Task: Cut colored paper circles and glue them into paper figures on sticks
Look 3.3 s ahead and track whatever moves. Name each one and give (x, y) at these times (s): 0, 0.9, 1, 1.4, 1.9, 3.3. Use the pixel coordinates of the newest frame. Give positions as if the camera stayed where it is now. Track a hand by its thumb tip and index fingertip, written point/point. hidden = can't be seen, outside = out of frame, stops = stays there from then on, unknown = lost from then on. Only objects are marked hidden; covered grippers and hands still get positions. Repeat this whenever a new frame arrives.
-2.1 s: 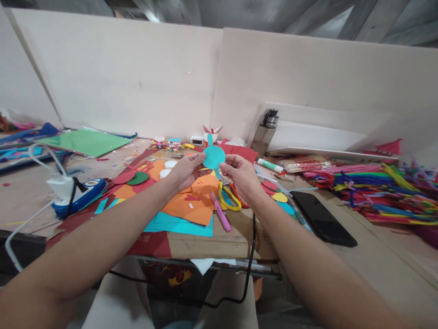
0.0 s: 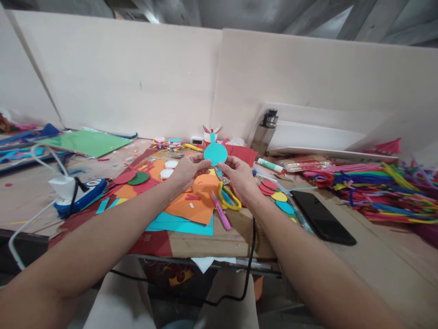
turquoise paper circle with strips: (216, 154) (208, 152) (208, 153) (216, 160) (203, 153) (203, 157)
left hand: (215, 161)/(213, 158) (204, 151)/(203, 153) (203, 152)/(203, 153) (211, 159)/(213, 160) (201, 154)/(198, 153) (205, 160)/(202, 154)

